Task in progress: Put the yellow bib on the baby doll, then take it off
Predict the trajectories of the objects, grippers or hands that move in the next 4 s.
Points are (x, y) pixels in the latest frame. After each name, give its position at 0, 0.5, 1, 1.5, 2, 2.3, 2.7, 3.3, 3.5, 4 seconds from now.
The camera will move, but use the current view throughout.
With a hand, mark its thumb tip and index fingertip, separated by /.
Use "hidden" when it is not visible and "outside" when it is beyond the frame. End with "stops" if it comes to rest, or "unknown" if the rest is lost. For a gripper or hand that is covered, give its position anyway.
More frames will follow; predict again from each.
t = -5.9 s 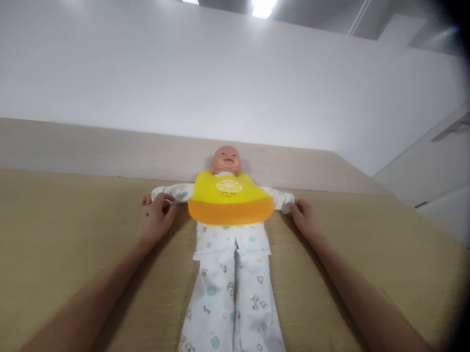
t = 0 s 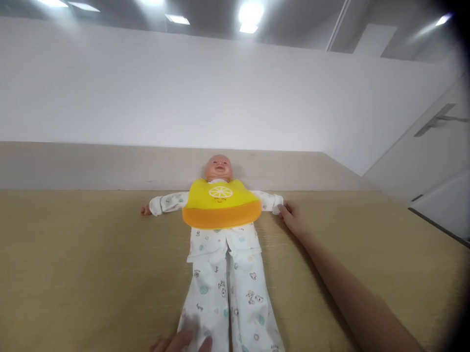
right hand: (279, 205)/(280, 211) (279, 205)/(280, 212) (279, 205)/(279, 210) (288, 201)/(285, 206) (290, 201)/(287, 203) (288, 201)/(285, 201) (283, 199)/(285, 202) (285, 201)/(285, 203) (285, 200)/(285, 203) (289, 201)/(289, 203)

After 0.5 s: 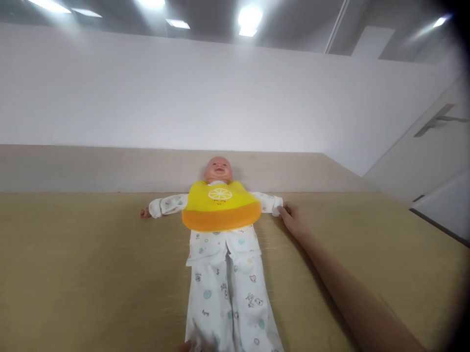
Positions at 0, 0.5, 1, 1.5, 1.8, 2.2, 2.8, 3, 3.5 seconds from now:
right hand: (279, 207)/(280, 213) (279, 206)/(279, 212) (288, 203)/(285, 208) (290, 202)/(288, 205) (288, 203)/(285, 203) (283, 201)/(285, 203) (285, 202)/(286, 205) (285, 202)/(285, 205) (289, 203)/(290, 204)

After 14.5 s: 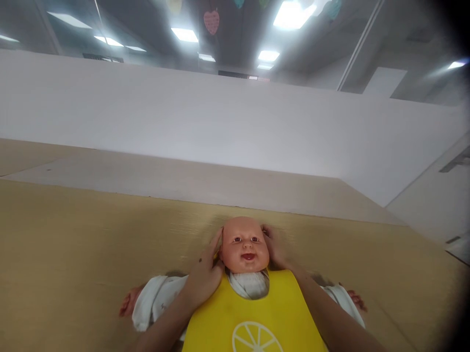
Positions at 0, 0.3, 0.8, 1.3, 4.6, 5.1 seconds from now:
baby doll in white pajamas: (248, 290) (249, 291) (249, 291) (249, 291) (252, 337) (258, 342)
yellow bib with orange pocket: (255, 324) (255, 324) (255, 324) (255, 324) (431, 315) (431, 315)
right hand: (257, 230)/(257, 237) (257, 229)/(257, 236) (258, 232)/(258, 239) (261, 235)/(259, 241) (266, 273)/(258, 265) (267, 279)/(258, 263)

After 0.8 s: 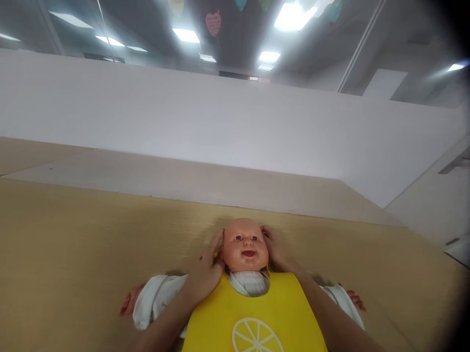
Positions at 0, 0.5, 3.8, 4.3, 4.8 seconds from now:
baby doll in white pajamas: (248, 290) (248, 290) (252, 335) (258, 340) (270, 343)
yellow bib with orange pocket: (255, 323) (255, 322) (428, 314) stops
right hand: (258, 232)/(258, 238) (261, 235)/(259, 240) (266, 272)/(258, 265) (267, 278)/(258, 263) (276, 251)/(273, 248)

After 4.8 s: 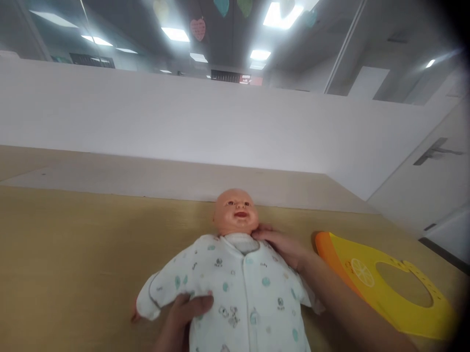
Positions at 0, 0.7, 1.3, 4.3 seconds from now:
baby doll in white pajamas: (246, 313) (245, 262) (243, 237) (233, 243)
right hand: (253, 239)/(252, 237) (252, 179)/(249, 181) (247, 174)/(250, 174) (228, 308)/(235, 310)

